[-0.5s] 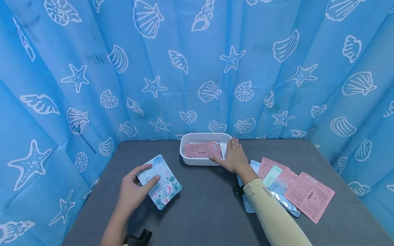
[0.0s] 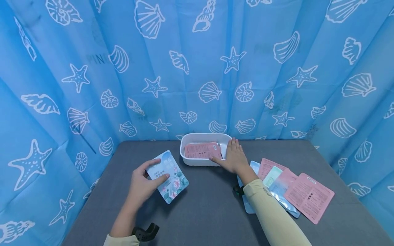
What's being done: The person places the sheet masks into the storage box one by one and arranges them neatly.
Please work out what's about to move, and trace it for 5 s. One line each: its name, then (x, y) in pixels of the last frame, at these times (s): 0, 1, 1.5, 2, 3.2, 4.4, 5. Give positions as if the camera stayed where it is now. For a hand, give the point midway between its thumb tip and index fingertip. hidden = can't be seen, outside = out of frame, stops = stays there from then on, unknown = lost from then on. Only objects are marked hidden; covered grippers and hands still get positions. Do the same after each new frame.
blue floral sheet mask packet: (168, 176) (177, 166) (178, 160) (175, 156) (179, 153) (186, 150) (196, 150)
left hand: (168, 166) (176, 159) (176, 154) (174, 152) (175, 151) (184, 149) (182, 151)

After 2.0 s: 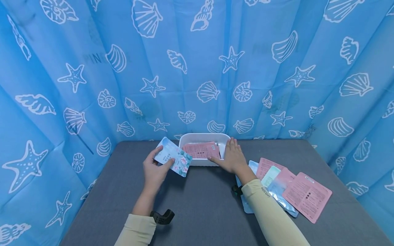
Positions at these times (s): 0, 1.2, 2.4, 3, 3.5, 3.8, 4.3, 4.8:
blue floral sheet mask packet: (174, 156) (177, 153) (185, 150) (194, 150) (195, 150) (195, 150) (196, 150) (201, 149)
left hand: (172, 152) (174, 151) (182, 149) (180, 151) (188, 156) (189, 156) (186, 154) (186, 153)

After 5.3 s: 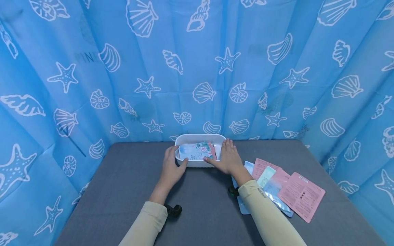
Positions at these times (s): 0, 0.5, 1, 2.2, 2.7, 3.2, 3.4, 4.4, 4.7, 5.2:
left hand: (186, 152) (189, 150) (194, 149) (199, 148) unknown

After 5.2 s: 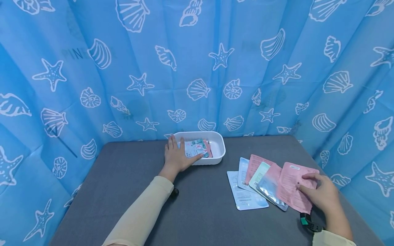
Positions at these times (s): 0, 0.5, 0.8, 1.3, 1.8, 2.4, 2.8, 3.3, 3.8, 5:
pink sheet mask packet: (297, 187) (288, 183) (282, 175) (261, 157) (244, 146) (232, 145) (228, 147) (221, 147) (218, 147) (201, 149)
right hand: (304, 181) (295, 174) (290, 165) (273, 148) (255, 140) (245, 141) (249, 143) (243, 143) (240, 143) (238, 145)

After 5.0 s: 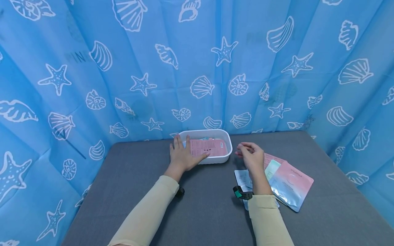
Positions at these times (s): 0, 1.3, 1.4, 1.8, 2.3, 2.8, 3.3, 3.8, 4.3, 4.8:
right hand: (245, 144) (293, 158) (298, 159) (310, 165) (310, 169) (309, 176) (308, 177) (307, 177) stops

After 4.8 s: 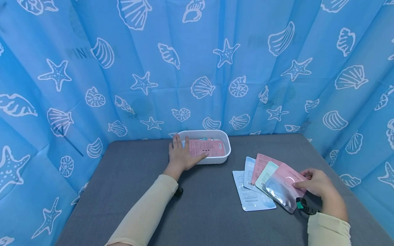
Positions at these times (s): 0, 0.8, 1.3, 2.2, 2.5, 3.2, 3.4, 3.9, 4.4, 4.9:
pink and silver sheet mask packet: (286, 187) (286, 183) (287, 178) (286, 173) (286, 173) (276, 166) (272, 162) (253, 147) (242, 143) (237, 144)
right hand: (301, 181) (299, 168) (300, 162) (300, 162) (298, 161) (291, 153) (287, 149) (270, 139) (260, 137) (256, 141)

